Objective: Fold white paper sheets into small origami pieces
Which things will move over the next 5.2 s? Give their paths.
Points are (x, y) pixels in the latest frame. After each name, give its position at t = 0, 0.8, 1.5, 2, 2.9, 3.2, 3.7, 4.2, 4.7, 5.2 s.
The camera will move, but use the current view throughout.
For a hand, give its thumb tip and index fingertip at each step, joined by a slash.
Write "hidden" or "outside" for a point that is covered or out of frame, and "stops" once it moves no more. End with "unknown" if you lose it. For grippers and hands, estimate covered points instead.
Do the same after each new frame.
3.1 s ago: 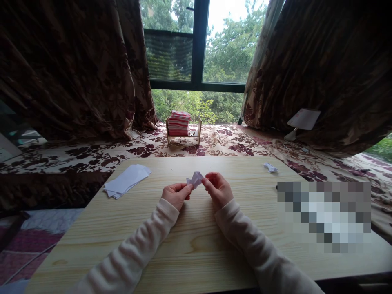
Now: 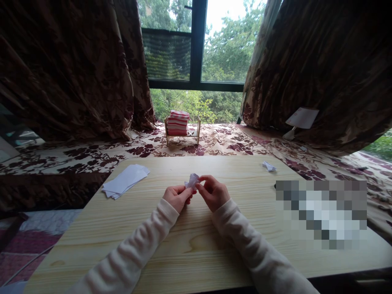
small folded white paper origami: (192, 180) (196, 180) (195, 184) (191, 183) (195, 180) (198, 180) (199, 184) (199, 184) (200, 183) (199, 189)
left hand: (196, 188)/(196, 196) (195, 186)/(193, 195) (193, 189)/(190, 196) (190, 187)/(188, 195) (191, 183)/(190, 185) (193, 185)/(192, 190) (194, 186)/(193, 191) (192, 187)/(192, 190) (197, 188)/(196, 196) (198, 191)/(198, 198)
right hand: (198, 185)/(199, 183) (198, 181)/(201, 189) (197, 183)/(195, 184) (197, 183)/(197, 185) (197, 183)/(200, 180) (196, 182)/(199, 187) (200, 180)/(199, 184) (200, 179)/(200, 184) (196, 184)/(198, 188) (202, 179)/(202, 191)

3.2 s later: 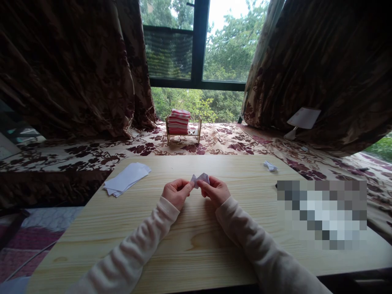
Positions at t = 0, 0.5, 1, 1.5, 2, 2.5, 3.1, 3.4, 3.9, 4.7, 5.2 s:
small folded white paper origami: (200, 179) (201, 182) (201, 183) (202, 181) (200, 187) (200, 179) (195, 184) (191, 184) (187, 181) stops
left hand: (195, 183)/(193, 188) (196, 184)/(195, 190) (194, 185)/(193, 189) (199, 187)/(198, 194) (200, 189)/(200, 196) (198, 187)/(197, 191) (188, 187)/(188, 191) (196, 184)/(195, 188) (193, 183)/(193, 186) (194, 186)/(192, 193) (195, 187)/(193, 194)
right hand: (198, 181)/(201, 185) (202, 178)/(201, 182) (202, 178)/(202, 182) (198, 183)/(200, 186) (204, 177)/(204, 190) (198, 183)/(199, 187) (202, 179)/(198, 182) (198, 181)/(197, 185) (196, 188)/(194, 187) (196, 191)/(193, 193) (194, 194)/(192, 196)

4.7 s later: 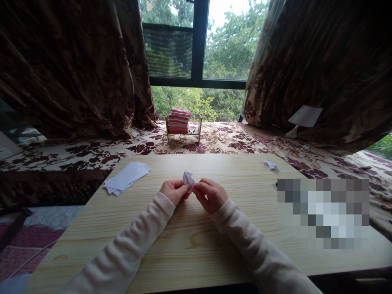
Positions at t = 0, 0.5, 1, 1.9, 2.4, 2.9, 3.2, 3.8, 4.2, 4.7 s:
small folded white paper origami: (189, 180) (189, 180) (189, 180) (190, 180) (190, 179) (192, 178) (191, 180) (195, 182) (197, 184) (202, 184)
left hand: (193, 185)/(191, 192) (194, 186)/(192, 193) (197, 189)/(194, 191) (196, 190)/(196, 189) (195, 189)/(192, 186) (196, 190)/(193, 195) (197, 192)/(195, 198) (191, 180)/(191, 180) (192, 182)/(190, 172) (191, 183)/(191, 170)
right hand: (195, 190)/(192, 192) (193, 193)/(191, 195) (197, 190)/(195, 191) (197, 188)/(196, 189) (195, 184)/(198, 190) (198, 181)/(200, 190) (195, 188)/(198, 193) (199, 186)/(204, 192) (200, 181)/(202, 190) (203, 179)/(207, 189)

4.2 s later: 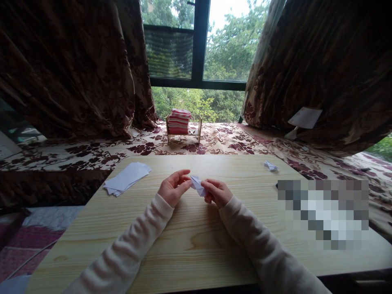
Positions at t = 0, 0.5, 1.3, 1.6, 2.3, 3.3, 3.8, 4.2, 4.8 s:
left hand: (193, 183)/(191, 173) (192, 184)/(192, 171) (195, 184)/(194, 186) (192, 184)/(192, 190) (193, 186)/(193, 192) (193, 184)/(192, 190) (194, 187)/(193, 188) (185, 182)/(190, 180) (183, 180)/(190, 175)
right hand: (201, 181)/(202, 191) (203, 180)/(208, 190) (203, 177)/(201, 186) (205, 179)/(203, 176) (198, 188)/(195, 189) (198, 191)/(193, 190) (204, 181)/(201, 178) (204, 177)/(202, 177) (203, 180)/(201, 180)

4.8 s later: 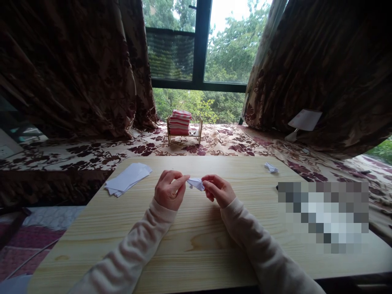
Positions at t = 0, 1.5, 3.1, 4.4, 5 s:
small folded white paper origami: (195, 184) (288, 161) (281, 165) (278, 166) (216, 182)
left hand: (184, 181)/(191, 176) (196, 186)/(199, 186) (196, 187)/(198, 187) (197, 188)/(200, 188) (193, 187)/(196, 173)
right hand: (204, 181)/(202, 181) (296, 159)/(295, 160) (289, 166)/(284, 162) (281, 167)/(281, 164) (218, 174)/(218, 173)

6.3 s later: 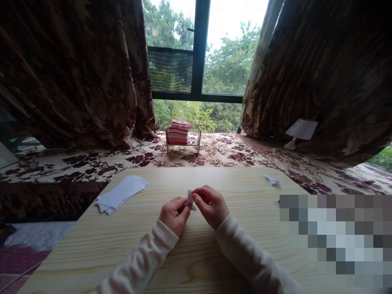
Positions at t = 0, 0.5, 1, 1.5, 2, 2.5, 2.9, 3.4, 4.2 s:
left hand: (192, 205)/(196, 203) (190, 204)/(195, 202) (189, 204)/(192, 209) (186, 196)/(188, 205) (186, 197)/(186, 202) (187, 197)/(188, 203) (186, 197)/(187, 205) (186, 201)/(188, 205) (187, 200)/(188, 206)
right hand: (195, 196)/(191, 197) (194, 200)/(188, 193) (199, 194)/(196, 193) (192, 198)/(195, 206) (194, 203)/(191, 199) (194, 201)/(191, 202) (195, 199)/(192, 202) (195, 196)/(194, 200) (192, 199)/(194, 204)

